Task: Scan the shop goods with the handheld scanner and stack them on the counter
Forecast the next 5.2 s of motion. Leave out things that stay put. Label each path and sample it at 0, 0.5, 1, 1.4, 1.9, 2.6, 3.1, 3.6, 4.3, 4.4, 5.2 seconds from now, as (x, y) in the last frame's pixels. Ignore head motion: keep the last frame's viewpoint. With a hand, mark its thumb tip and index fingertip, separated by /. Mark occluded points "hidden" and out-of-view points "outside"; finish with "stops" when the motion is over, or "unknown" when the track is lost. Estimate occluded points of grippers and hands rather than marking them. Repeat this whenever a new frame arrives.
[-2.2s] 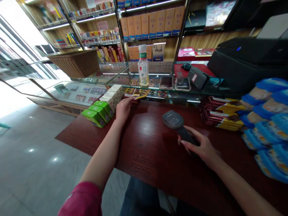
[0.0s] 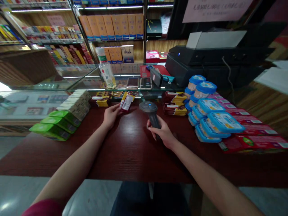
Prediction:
dark gray handheld barcode scanner: (151, 113) (130, 114) (133, 113) (135, 113) (137, 113) (183, 107) (178, 107) (148, 121) (149, 121) (147, 120) (132, 118)
brown and yellow chocolate bar: (126, 102) (123, 101) (124, 100) (105, 99) (102, 97) (100, 97) (100, 97) (100, 97) (100, 97) (100, 97) hidden
brown and yellow chocolate bar: hidden hidden hidden hidden hidden hidden (151, 106) (135, 108) (121, 99) (109, 96) (99, 97)
left hand: (122, 107)/(123, 103) (118, 105)/(118, 103) (116, 106)/(117, 102) (94, 105)/(100, 101) (102, 108)/(103, 100) (156, 115)/(160, 107) (142, 111)/(146, 107) (129, 109)/(128, 108) (113, 105)/(115, 101) (102, 103)/(104, 97) (92, 106)/(96, 97)
right hand: (146, 127)/(149, 120) (127, 122)/(132, 121) (129, 121)/(131, 117) (131, 120)/(133, 117) (133, 119)/(135, 116) (172, 113)/(178, 113) (171, 114)/(173, 111) (146, 132)/(148, 127) (145, 131)/(149, 128) (143, 130)/(146, 127) (129, 125)/(130, 123)

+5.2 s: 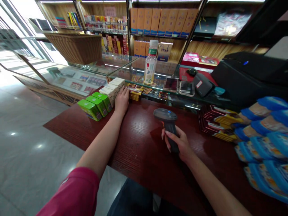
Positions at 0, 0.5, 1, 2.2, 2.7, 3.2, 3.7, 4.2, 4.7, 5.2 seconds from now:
dark gray handheld barcode scanner: (169, 123) (181, 121) (257, 128) (175, 121) (178, 122) (179, 123) (179, 124) (197, 122) (257, 159) (227, 146)
brown and yellow chocolate bar: hidden hidden hidden (157, 104) (154, 101) (137, 88) (134, 88) stops
left hand: (126, 96)/(131, 89) (131, 98)/(134, 89) (189, 129)/(200, 125) (150, 103)/(151, 101) (146, 103)/(147, 96) (129, 93)/(135, 88) (132, 98)/(137, 89) (141, 101)/(145, 92) (208, 132)/(216, 125) (171, 115)/(174, 112)
right hand: (165, 131)/(163, 127) (175, 125)/(176, 125) (236, 129)/(241, 126) (166, 126)/(166, 123) (169, 126)/(168, 121) (171, 127)/(169, 122) (171, 126)/(169, 123) (185, 125)/(187, 121) (237, 158)/(237, 151) (214, 149)/(211, 139)

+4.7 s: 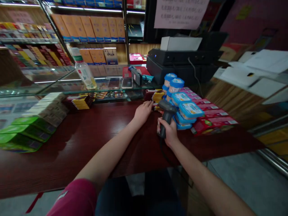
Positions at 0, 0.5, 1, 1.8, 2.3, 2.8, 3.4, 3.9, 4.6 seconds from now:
dark gray handheld barcode scanner: (167, 113) (152, 113) (122, 115) (125, 116) (124, 116) (125, 116) (165, 98) (161, 97) (126, 116)
brown and yellow chocolate bar: hidden (127, 105) (108, 105) (87, 94) (77, 97) stops
brown and yellow chocolate bar: hidden hidden hidden hidden hidden hidden hidden (147, 105) (112, 107)
left hand: (150, 110)/(153, 103) (121, 109)/(123, 106) (105, 109)/(107, 106) (83, 103)/(84, 99) (69, 106)/(73, 98) (78, 110)/(78, 98) (142, 113)/(145, 105) (140, 110)/(144, 105) (105, 111)/(108, 108)
right hand: (158, 118)/(161, 114) (144, 119)/(146, 114) (116, 122)/(119, 118) (118, 123)/(121, 120) (116, 122)/(120, 120) (117, 122)/(121, 119) (152, 101)/(159, 99) (151, 101)/(155, 99) (121, 125)/(122, 121)

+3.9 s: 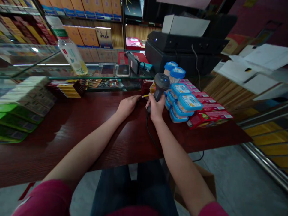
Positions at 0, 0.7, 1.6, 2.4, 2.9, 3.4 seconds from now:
dark gray handheld barcode scanner: (160, 88) (121, 107) (111, 100) (110, 103) (133, 96) (164, 99)
brown and yellow chocolate bar: (144, 97) (106, 97) (76, 85) (64, 84) (61, 83) (61, 83)
left hand: (136, 101)/(141, 96) (98, 101)/(101, 98) (59, 94)/(66, 86) (65, 97)/(64, 83) (77, 97)/(72, 81) (148, 104)/(151, 97)
right hand: (148, 91)/(153, 90) (115, 116)/(117, 112) (104, 106)/(107, 103) (104, 109)/(106, 107) (124, 103)/(129, 99) (155, 102)/(159, 98)

